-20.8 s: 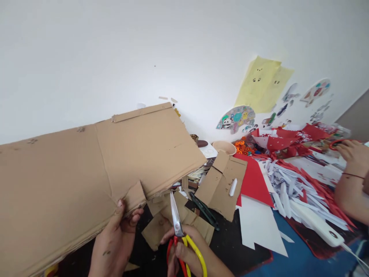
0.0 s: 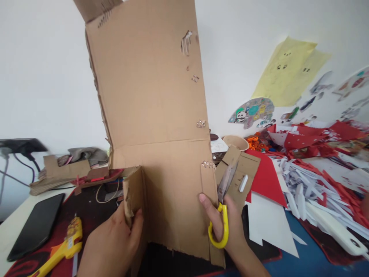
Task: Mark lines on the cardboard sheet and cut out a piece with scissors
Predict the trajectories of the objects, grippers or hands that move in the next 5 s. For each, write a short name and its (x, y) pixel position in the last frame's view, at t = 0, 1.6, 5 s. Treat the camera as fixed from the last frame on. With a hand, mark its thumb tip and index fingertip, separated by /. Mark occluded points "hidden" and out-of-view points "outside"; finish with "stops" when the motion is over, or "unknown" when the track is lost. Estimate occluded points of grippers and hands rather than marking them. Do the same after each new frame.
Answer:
large brown cardboard sheet: (156, 135) (163, 137) (157, 143)
scissors with red and yellow handles: (221, 204) (226, 196) (227, 193)
right hand: (201, 192)/(200, 192) (207, 188)/(208, 190) (210, 187)/(210, 188)

